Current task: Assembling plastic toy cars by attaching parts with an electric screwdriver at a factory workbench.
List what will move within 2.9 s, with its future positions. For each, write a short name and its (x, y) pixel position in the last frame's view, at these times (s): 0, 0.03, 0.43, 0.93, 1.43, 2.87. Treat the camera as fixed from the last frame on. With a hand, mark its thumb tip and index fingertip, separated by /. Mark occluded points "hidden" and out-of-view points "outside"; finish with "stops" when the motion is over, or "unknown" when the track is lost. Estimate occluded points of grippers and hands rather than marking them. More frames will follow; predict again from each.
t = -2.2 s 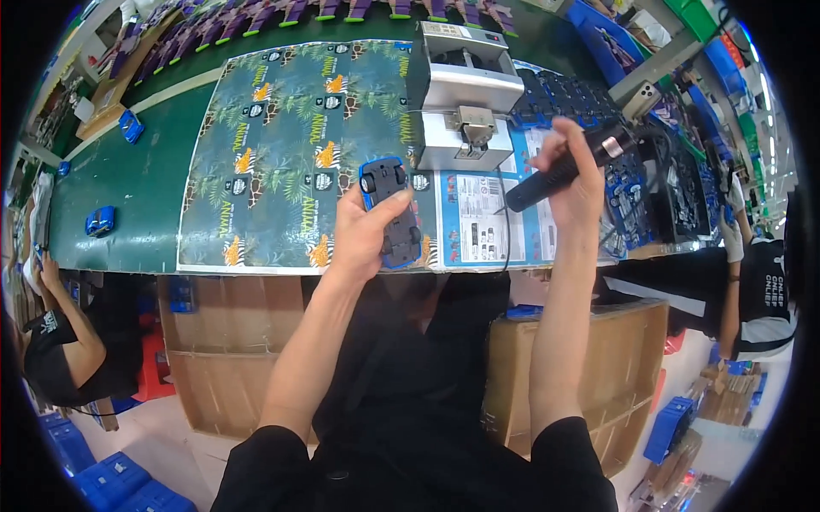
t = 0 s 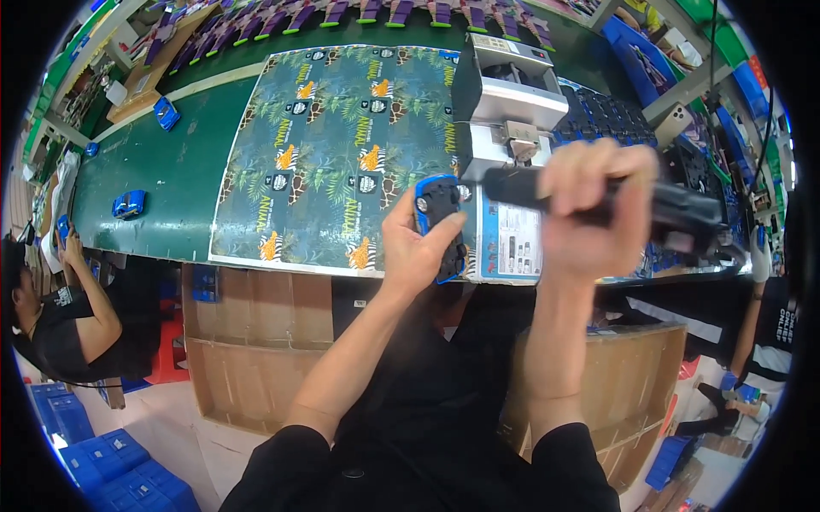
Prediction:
blue toy car with black chassis: (441, 227) (439, 228) (448, 228) (430, 209) (436, 211) (439, 208)
black electric screwdriver: (600, 205) (619, 200) (614, 134) (597, 232) (574, 253) (557, 261)
left hand: (463, 219)/(454, 192) (461, 220)/(451, 193) (464, 240)/(460, 192) (451, 213)/(437, 178) (456, 214)/(442, 179) (460, 211)/(448, 179)
right hand: (634, 173)/(616, 177) (657, 168)/(641, 171) (587, 93)/(594, 99) (604, 202)/(591, 202) (563, 236)/(559, 229) (533, 285)/(555, 242)

